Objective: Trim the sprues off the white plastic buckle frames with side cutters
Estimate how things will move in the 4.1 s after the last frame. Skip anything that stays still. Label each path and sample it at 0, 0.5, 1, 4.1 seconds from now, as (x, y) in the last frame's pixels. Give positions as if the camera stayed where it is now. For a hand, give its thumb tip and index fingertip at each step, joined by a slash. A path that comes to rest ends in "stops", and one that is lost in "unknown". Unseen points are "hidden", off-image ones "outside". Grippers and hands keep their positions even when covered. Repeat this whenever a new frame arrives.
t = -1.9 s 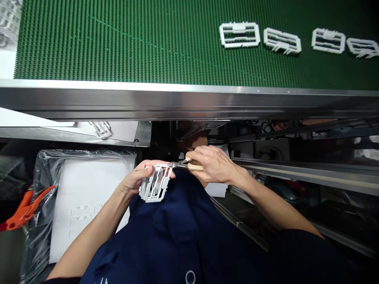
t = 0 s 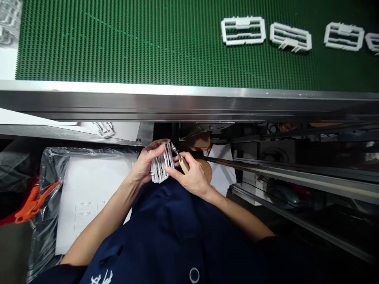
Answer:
side cutters with tan handles: (181, 159) (194, 163) (195, 161) hidden
stack of white buckle frames: (158, 170) (162, 173) (162, 172) (203, 176)
white plastic buckle frame: (169, 156) (179, 158) (181, 159) hidden
left hand: (165, 147)/(168, 141) (174, 150)/(168, 150) (174, 150)/(169, 150) (216, 171)/(212, 174)
right hand: (169, 172)/(176, 159) (189, 157)/(182, 161) (189, 157)/(182, 161) unknown

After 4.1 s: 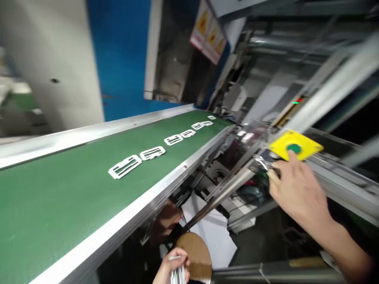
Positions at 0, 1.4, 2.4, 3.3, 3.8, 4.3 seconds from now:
side cutters with tan handles: (266, 166) (139, 283) (140, 265) (138, 267) (139, 264) (139, 262)
stack of white buckle frames: (178, 273) outside outside outside outside outside
white plastic buckle frame: (125, 166) outside outside outside outside outside
left hand: (183, 250)/(184, 257) outside outside outside outside outside
right hand: (265, 175)/(266, 166) outside (135, 282)/outside (133, 283)/outside (137, 283)/outside outside

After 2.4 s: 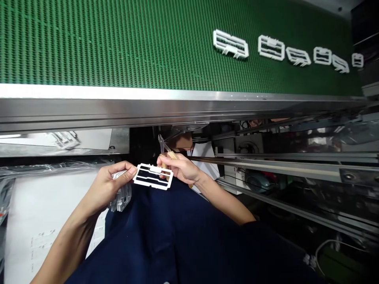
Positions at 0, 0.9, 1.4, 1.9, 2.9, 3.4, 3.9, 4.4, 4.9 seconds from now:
side cutters with tan handles: (167, 151) (165, 151) (166, 150) (167, 149) (163, 153) (172, 165) (182, 177) (185, 179) (174, 169)
stack of white buckle frames: (121, 195) (121, 195) (121, 195) (120, 193) (122, 186) (130, 188) (143, 185) (150, 185) (147, 190)
white plastic buckle frame: (153, 177) (153, 176) (153, 175) (154, 173) (151, 174) (158, 191) (165, 191) (168, 194) (165, 189)
left hand: (139, 171)/(136, 177) (140, 172)/(136, 177) (138, 170)/(134, 177) (138, 167)/(136, 176) (135, 166)/(134, 171) (147, 178)/(149, 184) (160, 177)/(161, 183) (167, 177)/(166, 184) (164, 167)/(166, 164)
right hand: (160, 158)/(160, 164) (159, 158)/(159, 166) (161, 160)/(162, 163) (160, 165)/(162, 162) (154, 173)/(158, 165) (166, 174)/(166, 169) (191, 178)/(186, 171) (196, 173)/(195, 173) (166, 186)/(169, 177)

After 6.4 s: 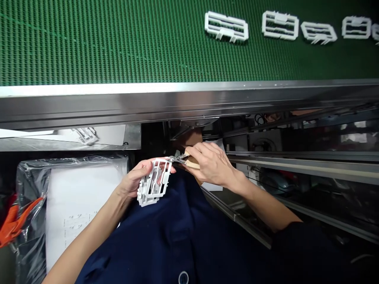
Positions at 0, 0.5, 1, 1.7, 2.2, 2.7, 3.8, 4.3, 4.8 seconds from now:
side cutters with tan handles: (185, 160) (184, 161) (184, 161) (183, 157) (185, 160) (183, 159) (191, 153) (174, 149) (158, 158)
stack of white buckle frames: (147, 190) (147, 193) (147, 195) (146, 193) (148, 192) (146, 194) (152, 170) (145, 171) (125, 182)
white plastic buckle frame: (159, 178) (159, 179) (159, 180) (159, 178) (159, 178) (158, 179) (179, 156) (161, 159) (140, 162)
left hand: (152, 164)/(170, 162) (155, 165)/(172, 161) (154, 166)/(171, 162) (153, 164)/(169, 160) (154, 165)/(171, 160) (153, 167)/(169, 160) (153, 144)/(159, 146) (149, 142)/(155, 147) (126, 149)/(138, 152)
right hand: (185, 164)/(187, 154) (185, 163)/(186, 155) (185, 161)/(187, 155) (186, 160)/(188, 157) (189, 163)/(188, 155) (185, 162)/(191, 161) (187, 151)/(181, 157) (167, 156)/(167, 160) (146, 168)/(152, 164)

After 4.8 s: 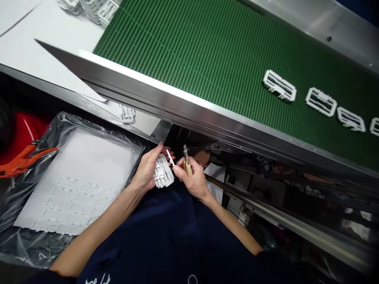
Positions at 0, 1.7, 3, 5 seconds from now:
side cutters with tan handles: (187, 162) hidden (131, 109) hidden
stack of white buckle frames: (163, 172) outside outside hidden
left hand: (164, 142)/(169, 149) outside (67, 183)/(57, 184) unknown

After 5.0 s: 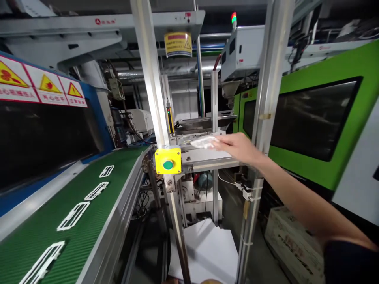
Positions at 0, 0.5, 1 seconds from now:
small flat white insert pieces: (204, 142) (187, 142) hidden
right hand: (213, 145)/(209, 147) (191, 143)/(190, 145) (190, 143)/(188, 143)

